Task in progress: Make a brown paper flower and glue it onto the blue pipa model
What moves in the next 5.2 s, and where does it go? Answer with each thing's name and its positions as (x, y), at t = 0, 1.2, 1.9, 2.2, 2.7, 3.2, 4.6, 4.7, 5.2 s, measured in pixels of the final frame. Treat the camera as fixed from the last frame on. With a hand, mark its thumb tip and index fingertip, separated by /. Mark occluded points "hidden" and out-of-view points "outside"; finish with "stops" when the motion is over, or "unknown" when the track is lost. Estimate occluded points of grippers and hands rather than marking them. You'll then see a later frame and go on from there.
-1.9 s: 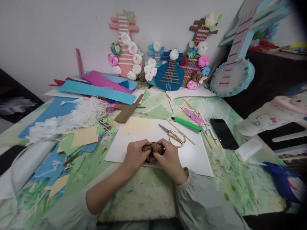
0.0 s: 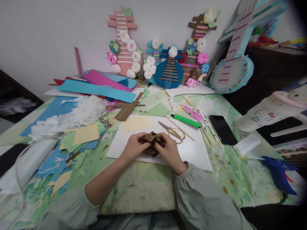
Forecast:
right hand: (156, 144)/(154, 138) (157, 141)/(157, 133) (155, 142)/(155, 139) (158, 145)/(153, 139) (157, 145)/(155, 139) (157, 144)/(156, 134) (159, 146)/(155, 142) (159, 145)/(155, 143) (160, 147)/(152, 145)

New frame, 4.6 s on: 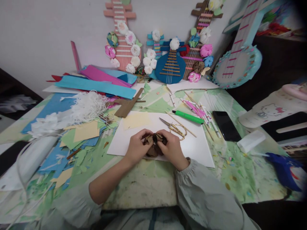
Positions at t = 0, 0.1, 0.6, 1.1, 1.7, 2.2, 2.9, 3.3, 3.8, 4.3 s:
brown paper flower: (154, 144) (154, 144) (153, 144) (155, 142) (154, 140) (153, 138) (154, 140) (153, 138) stops
left hand: (153, 140)/(154, 136) (152, 140)/(154, 136) (150, 138)/(152, 137) (152, 144)/(157, 133) (152, 141)/(153, 134) (151, 141)/(151, 133) (152, 143)/(154, 134) (153, 139)/(152, 133) (151, 136)/(152, 127) (150, 135)/(154, 123)
right hand: (160, 142)/(156, 139) (161, 142)/(157, 139) (161, 143)/(153, 141) (161, 142)/(156, 130) (162, 142)/(160, 138) (160, 140)/(157, 131) (161, 140)/(160, 135) (161, 138)/(159, 130) stops

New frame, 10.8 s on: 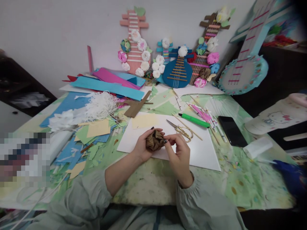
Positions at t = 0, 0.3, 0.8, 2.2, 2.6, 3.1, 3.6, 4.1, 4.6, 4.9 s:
brown paper flower: (155, 141) (156, 140) (155, 153) (159, 153) (163, 150) (166, 147) (169, 144) (172, 150) (161, 110) (163, 98)
dark blue pipa model: (177, 71) (177, 71) (177, 71) (177, 71) (177, 71) (177, 69) (195, 65) (183, 103) (182, 107) (182, 105)
left hand: (154, 130)/(160, 130) (156, 129)/(162, 130) (153, 124)/(158, 127) (157, 165)/(167, 146) unknown
right hand: (167, 141)/(164, 139) (173, 139)/(172, 135) (169, 147)/(170, 142) (191, 110)/(188, 105) unknown

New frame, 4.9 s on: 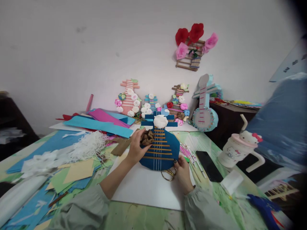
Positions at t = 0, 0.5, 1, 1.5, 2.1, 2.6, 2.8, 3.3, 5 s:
brown paper flower: (146, 139) (149, 140) (146, 138) (140, 132) (144, 137) (144, 138) (137, 133) (127, 129) (150, 148)
dark blue pipa model: (159, 146) (158, 144) (157, 144) (154, 145) (153, 149) (153, 149) (153, 149) (150, 150) (151, 197)
left hand: (150, 142)/(146, 129) (152, 145)/(146, 128) (150, 141)/(143, 126) (146, 135)/(141, 126) (140, 136)/(152, 132) (138, 130)/(152, 132) (130, 125)/(144, 126) (117, 120)/(132, 121) (146, 142)/(157, 133)
right hand: (173, 159)/(174, 157) (173, 158)/(173, 156) (172, 158)/(173, 156) (171, 158)/(172, 157) (172, 156)/(173, 163) (183, 154)/(183, 158) (177, 157)/(179, 157) (168, 158)/(172, 153) (256, 221)/(254, 214)

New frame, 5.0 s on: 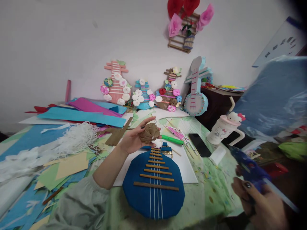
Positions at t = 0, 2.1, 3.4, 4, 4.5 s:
brown paper flower: (149, 134) (153, 138) stops
blue hot glue gun: (250, 172) hidden (179, 159) (174, 163) (171, 165)
left hand: (145, 128)/(155, 119) (152, 132)/(160, 130) (158, 129)/(163, 136) (158, 129)/(161, 136) (156, 128)/(159, 134)

